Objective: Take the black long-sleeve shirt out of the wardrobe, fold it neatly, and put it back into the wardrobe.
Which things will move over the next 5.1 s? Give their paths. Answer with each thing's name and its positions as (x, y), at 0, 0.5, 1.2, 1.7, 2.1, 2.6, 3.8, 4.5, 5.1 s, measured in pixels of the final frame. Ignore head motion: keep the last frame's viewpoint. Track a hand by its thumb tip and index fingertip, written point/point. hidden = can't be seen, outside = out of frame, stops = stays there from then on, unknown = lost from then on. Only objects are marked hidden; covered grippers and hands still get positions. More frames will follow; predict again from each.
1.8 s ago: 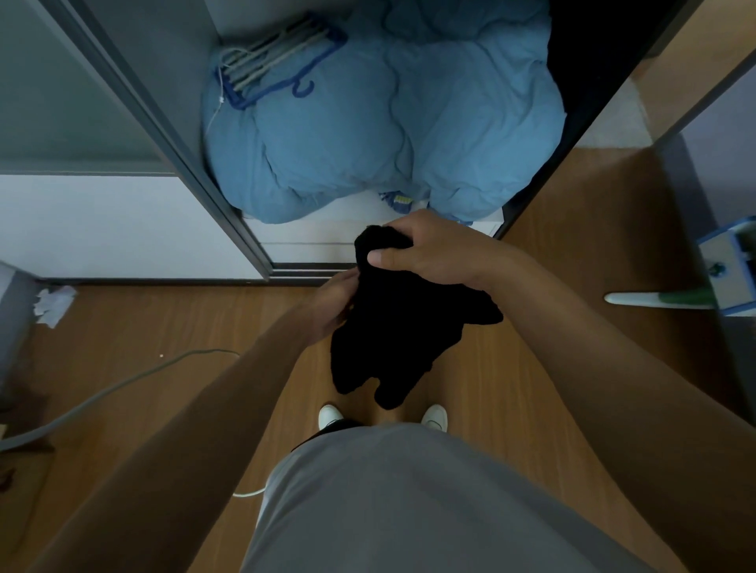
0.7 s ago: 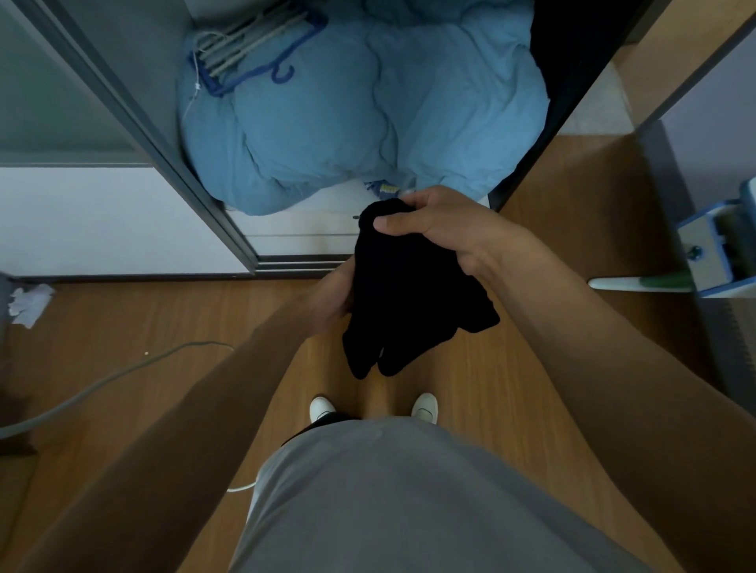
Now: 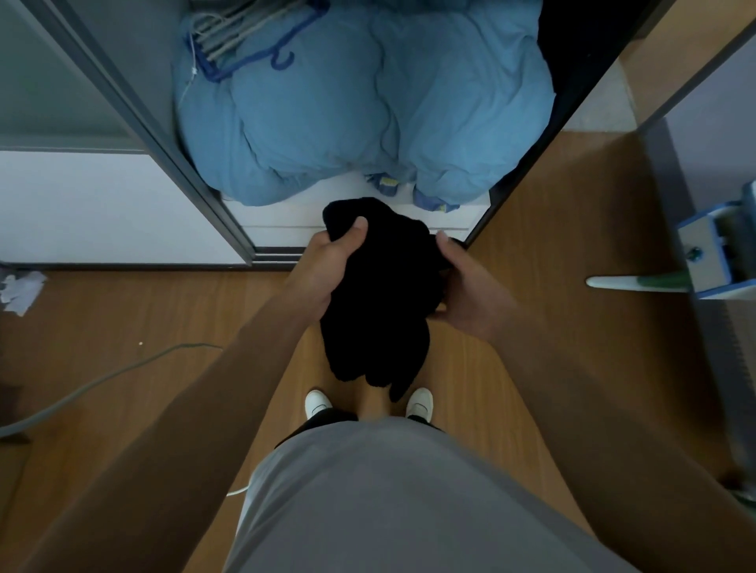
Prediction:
black long-sleeve shirt: (380, 295) (409, 230) (401, 303) (378, 274) (397, 293) (386, 236) (224, 270) (171, 250) (106, 140)
left hand: (366, 218)/(377, 233) (366, 190)/(378, 203) (379, 258)/(386, 257) (347, 201)/(374, 230) (376, 249)/(385, 239) (338, 181)/(340, 200) (224, 232)/(264, 234) (181, 242)/(229, 242) (139, 187)/(144, 156)
right hand: (431, 236)/(406, 256) (499, 157)/(458, 164) (416, 235)/(410, 245) (409, 257)/(402, 250) (418, 224)/(409, 224) (463, 206)/(478, 173) (290, 227)/(277, 230) (287, 176)/(267, 188) (272, 164)/(265, 166)

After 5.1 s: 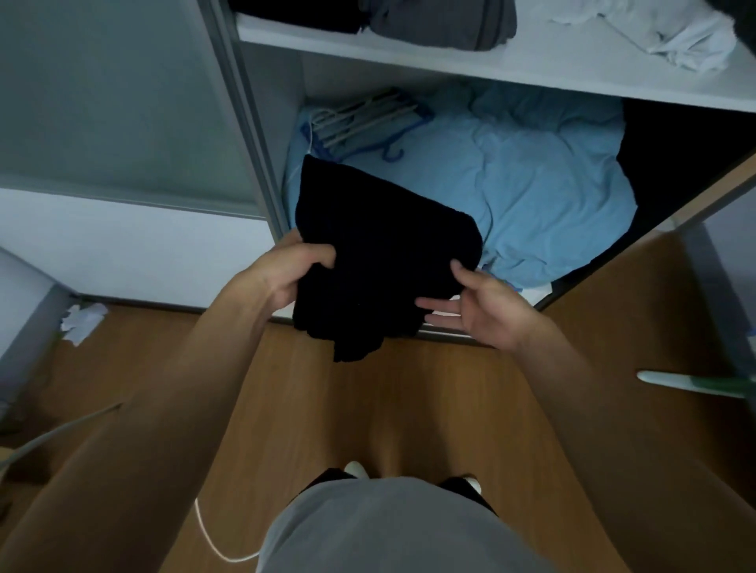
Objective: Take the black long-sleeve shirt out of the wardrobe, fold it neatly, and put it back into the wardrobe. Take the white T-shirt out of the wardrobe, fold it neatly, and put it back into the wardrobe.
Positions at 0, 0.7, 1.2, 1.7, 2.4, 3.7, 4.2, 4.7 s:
black long-sleeve shirt: (380, 250) outside outside outside outside outside stops
white printed T-shirt: (656, 24) (656, 24) (656, 24) (656, 24) (656, 24) (597, 130) (477, 175) (489, 234)
left hand: (332, 271)/(345, 247) outside outside outside outside (602, 31)/(617, 22) (490, 146)/(503, 120) (542, 198)/(466, 142)
right hand: (446, 262)/(432, 261) outside outside outside outside (703, 16)/(690, 34) (542, 110)/(523, 112) (568, 195)/(563, 187)

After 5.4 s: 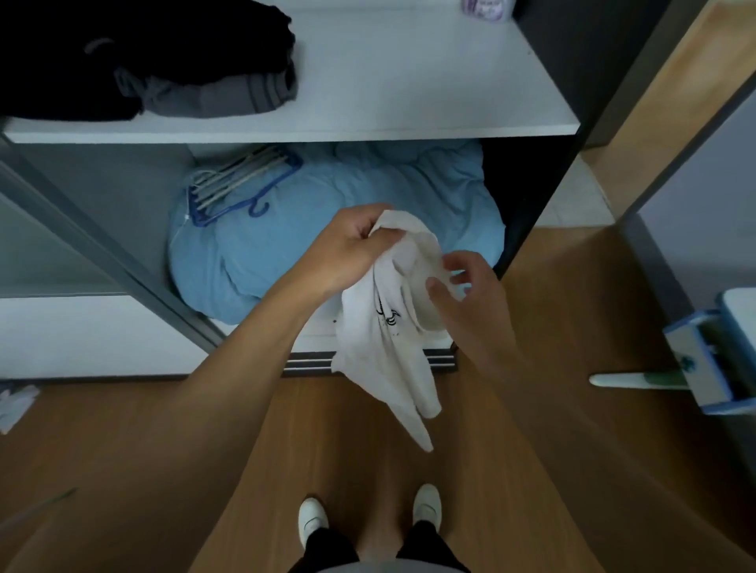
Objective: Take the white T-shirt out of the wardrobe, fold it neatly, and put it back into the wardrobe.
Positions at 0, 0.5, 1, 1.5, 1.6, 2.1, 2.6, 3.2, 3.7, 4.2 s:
white printed T-shirt: (392, 319) (339, 326) (324, 335) (344, 342) (348, 342) (361, 344) (372, 352) (338, 398) (370, 379) (352, 382)
left hand: (394, 230)/(410, 236) (252, 242)/(237, 270) (218, 253)/(202, 283) (263, 303)/(234, 296) (267, 293)/(246, 298) (324, 270)/(311, 292) (365, 340)/(360, 313) (339, 340)/(339, 322) (309, 358)/(308, 352) (264, 356)/(257, 372)
right hand: (428, 279)/(438, 260) (369, 267)/(375, 289) (364, 283)/(375, 315) (407, 288)/(416, 289) (418, 279)/(431, 283) (399, 296)/(397, 304) (374, 306)/(363, 313) (346, 331)/(359, 332) (328, 321)/(339, 319) (378, 337)/(364, 344)

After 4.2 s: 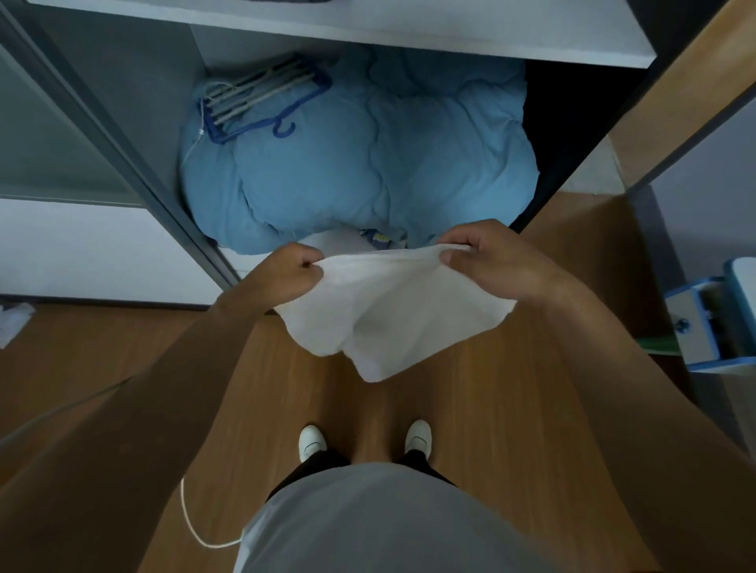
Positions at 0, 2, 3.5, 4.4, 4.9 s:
white printed T-shirt: (390, 305) (388, 312) (399, 321) (381, 322) (402, 319)
left hand: (310, 269)/(305, 282) (340, 283)/(350, 284) (374, 277)/(374, 278) (360, 268)/(365, 276) (374, 294)/(375, 282)
right hand: (442, 250)/(427, 257) (371, 247)/(356, 232) (418, 273)/(423, 275) (399, 293)/(396, 290) (419, 281)/(414, 286)

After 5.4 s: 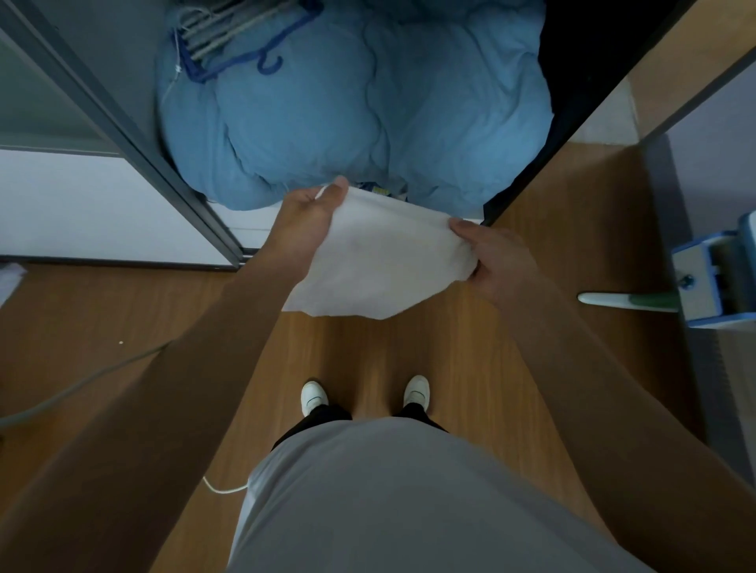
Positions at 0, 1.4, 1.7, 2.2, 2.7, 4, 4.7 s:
white printed T-shirt: (378, 254) (402, 249) (380, 257) (471, 209) (335, 45) outside outside
left hand: (344, 177)/(354, 205) (361, 202)/(366, 206) (347, 190)/(357, 205) (392, 172)/(379, 138) (233, 16)/outside outside outside
right hand: (445, 223)/(447, 230) (506, 159)/(448, 174) (433, 231)/(427, 227) (513, 140)/(516, 146) (412, 17)/outside outside outside

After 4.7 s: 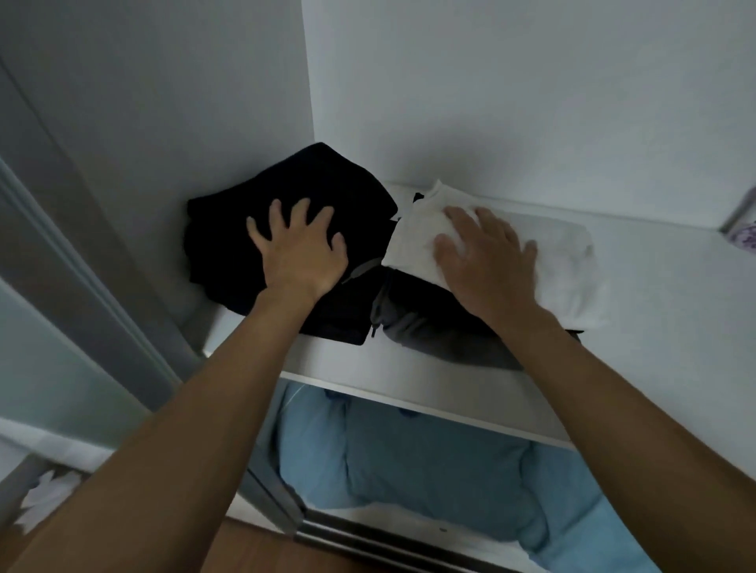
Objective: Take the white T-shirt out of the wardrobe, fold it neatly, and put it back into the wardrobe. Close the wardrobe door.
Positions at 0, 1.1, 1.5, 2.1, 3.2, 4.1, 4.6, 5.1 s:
black long-sleeve shirt: (431, 300) (436, 211) (460, 227) (460, 227) hidden hidden hidden hidden
white printed T-shirt: (502, 258) (497, 178) (492, 188) (492, 188) hidden hidden hidden hidden
bulky folded black clothes: (289, 236) (344, 172) (331, 186) (331, 186) hidden hidden hidden hidden
folded gray garment: (449, 338) (453, 242) (486, 259) (486, 259) hidden hidden hidden hidden
sliding wardrobe door with frosted glass: (53, 372) (53, 372) (53, 372) outside (348, 337) (724, 459) outside outside
left hand: (335, 234)/(327, 208) (373, 220)/(385, 208) (250, 331)/(271, 324) (97, 377)/(117, 357) (583, 484)/(590, 471) outside outside outside
right hand: (441, 238)/(449, 209) (466, 193)/(475, 172) (347, 217)/(326, 227) (134, 222)/(91, 261) outside/(724, 339) outside outside outside

